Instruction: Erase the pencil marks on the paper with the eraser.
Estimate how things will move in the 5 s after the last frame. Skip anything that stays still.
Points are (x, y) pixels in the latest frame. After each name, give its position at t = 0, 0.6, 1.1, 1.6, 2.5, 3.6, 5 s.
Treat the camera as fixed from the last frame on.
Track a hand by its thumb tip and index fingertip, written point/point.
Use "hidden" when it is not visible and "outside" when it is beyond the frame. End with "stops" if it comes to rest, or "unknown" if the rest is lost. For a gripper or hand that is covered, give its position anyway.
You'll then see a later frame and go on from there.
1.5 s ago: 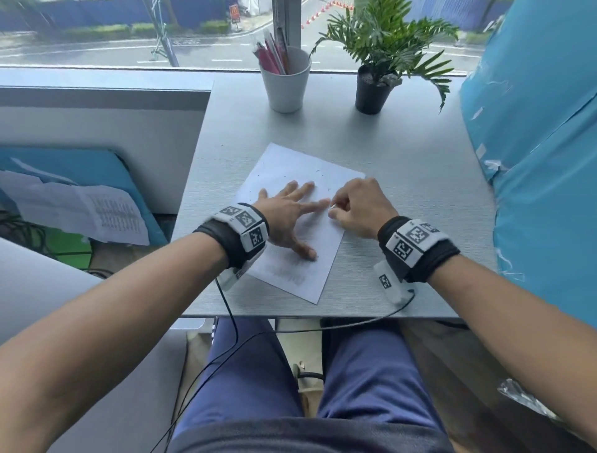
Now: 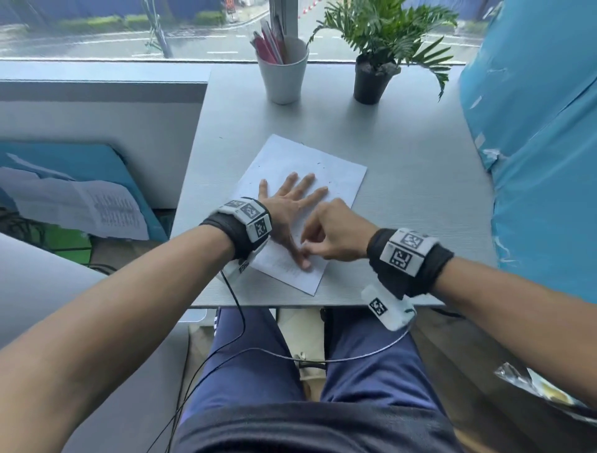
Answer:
small white eraser: (304, 246) (310, 218) (325, 194) (309, 208) (296, 237) (315, 203) (312, 183)
left hand: (311, 271)/(324, 186) (310, 274)/(324, 185) (299, 259)/(311, 193) (294, 268)/(309, 193) (297, 269)/(309, 191) (304, 267)/(304, 184) (299, 253)/(310, 179)
right hand: (310, 252)/(312, 256) (316, 221)/(322, 223) (326, 196)/(328, 195) (313, 208)/(318, 212) (299, 246)/(308, 247) (314, 206)/(320, 207) (312, 184)/(319, 185)

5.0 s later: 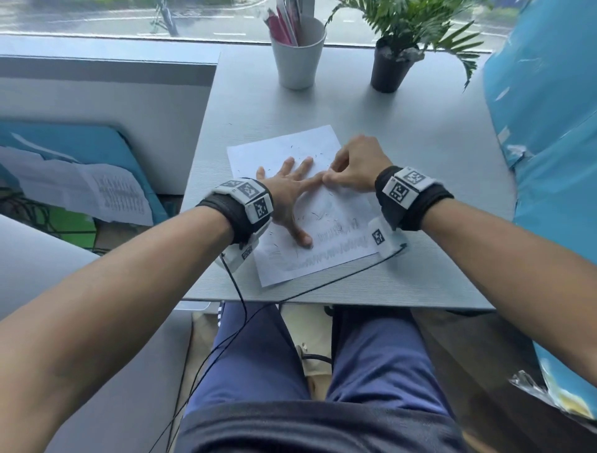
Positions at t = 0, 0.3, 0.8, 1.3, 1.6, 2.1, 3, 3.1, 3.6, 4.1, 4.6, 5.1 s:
small white eraser: (326, 176) (331, 178) (318, 216) (330, 190) (330, 190) (324, 202) (334, 195) (338, 190) (327, 206) (335, 188) stops
left hand: (309, 249)/(323, 171) (310, 249)/(324, 171) (309, 252)/(324, 172) (309, 251)/(325, 173) (309, 250)/(324, 172) (307, 252)/(326, 174) (306, 252)/(327, 174) (307, 253)/(327, 174) (330, 249)/(329, 168) (328, 251)/(335, 172) (327, 252)/(338, 175) (327, 255)/(338, 176)
right hand: (326, 177)/(332, 178) (331, 180)/(336, 183) (324, 225)/(337, 230) (331, 192)/(339, 195) (329, 195)/(340, 199) (329, 205)/(340, 210) (333, 202)/(339, 205) (339, 190)/(343, 189) (329, 208)/(341, 214) (339, 188)/(346, 195) (337, 194)/(343, 200) (335, 198)/(341, 205)

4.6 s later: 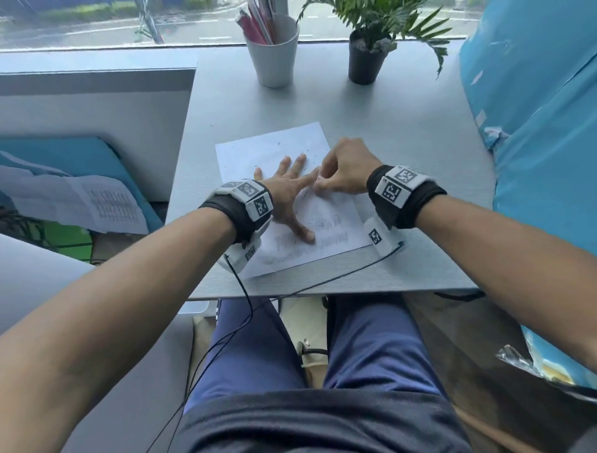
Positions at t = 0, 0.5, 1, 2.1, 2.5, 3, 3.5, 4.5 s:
small white eraser: (317, 182) (316, 185) (318, 189) (321, 194) (311, 220) (311, 230) (315, 225) (342, 205)
left hand: (313, 244)/(319, 168) (312, 246)/(320, 169) (313, 246)/(319, 168) (311, 249)/(319, 166) (306, 255)/(317, 169) (304, 256)/(320, 169) (302, 257)/(321, 169) (314, 277)/(337, 235)
right hand: (319, 186)/(324, 192) (317, 190)/(323, 197) (319, 194)/(325, 198) (320, 202)/(328, 206) (313, 223)/(315, 223) (314, 232)/(318, 233) (315, 227)/(320, 228) (337, 212)/(339, 203)

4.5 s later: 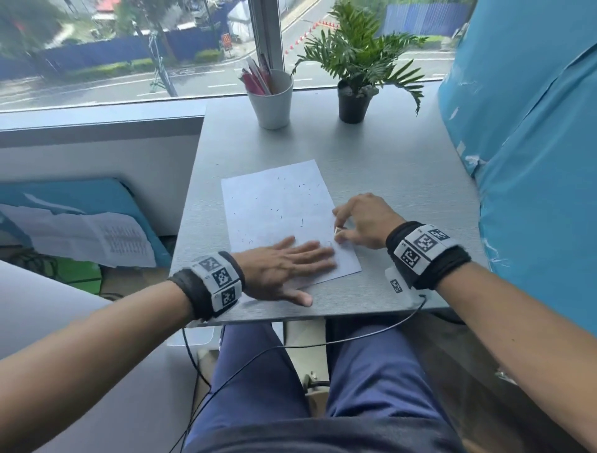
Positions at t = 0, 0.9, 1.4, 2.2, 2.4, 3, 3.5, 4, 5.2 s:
white paper sheet with pencil marks: (285, 225) (284, 229) (285, 228) (278, 232) (276, 231) (270, 229) stops
small white eraser: (337, 231) (305, 203) (305, 206) (332, 230) (330, 226) (319, 215) (307, 228) (314, 219) (318, 225)
left hand: (312, 299)/(333, 259) (309, 263)/(303, 193) (310, 264)/(302, 194) (314, 268)/(317, 216) (299, 235)/(275, 192) (316, 272)/(316, 204) (315, 275)/(315, 201) (317, 275)/(314, 201) (316, 279)/(320, 206)
right hand: (333, 237)/(334, 229) (307, 209)/(311, 212) (308, 210)/(317, 213) (329, 234)/(331, 234) (328, 230)/(329, 231) (317, 219)/(318, 215) (307, 230)/(311, 231) (313, 219)/(318, 220) (318, 227)/(327, 229)

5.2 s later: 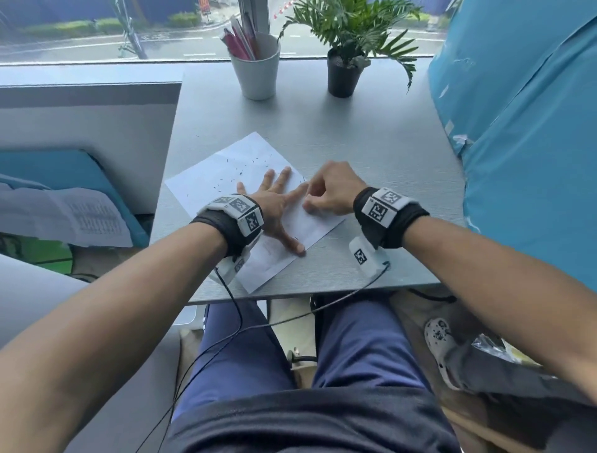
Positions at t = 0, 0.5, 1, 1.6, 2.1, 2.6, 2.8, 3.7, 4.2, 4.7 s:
small white eraser: (306, 203) (303, 213) (300, 222) (313, 207) (311, 216) (324, 196) (331, 204) (308, 211) (300, 207) (300, 207)
left hand: (303, 258)/(307, 183) (305, 259)/(306, 181) (305, 260)/(307, 183) (305, 262)/(309, 183) (303, 263)/(309, 183) (305, 264)/(309, 183) (304, 253)/(299, 182) (301, 256)/(293, 186) stops
right hand: (306, 204)/(314, 207) (306, 216)/(311, 215) (303, 224)/(309, 225) (313, 209)/(318, 209) (310, 218)/(314, 216) (321, 199)/(327, 198) (330, 207)/(332, 206) (306, 217)/(306, 213) (297, 213)/(299, 213) (298, 213)/(300, 213)

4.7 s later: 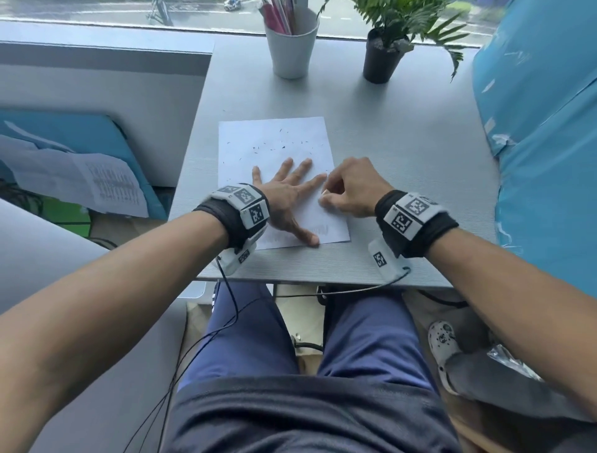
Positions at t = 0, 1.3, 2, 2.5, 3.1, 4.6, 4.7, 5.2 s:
white paper sheet with pencil marks: (280, 181) (278, 180) (289, 187) (296, 193) stops
small white eraser: (324, 194) (327, 187) (340, 176) (329, 175) (315, 185) (300, 204) (308, 194) (326, 172)
left hand: (319, 247)/(322, 174) (324, 259)/(338, 215) (285, 229)/(297, 182) (300, 226)/(305, 177) (301, 239)/(313, 163) (306, 243)/(314, 163) stops
right hand: (321, 201)/(323, 201) (324, 187)/(324, 183) (339, 174)/(337, 171) (329, 177)/(328, 179) (315, 187)/(317, 188) (303, 205)/(304, 208) (312, 195)/(315, 194) (325, 175)/(328, 173)

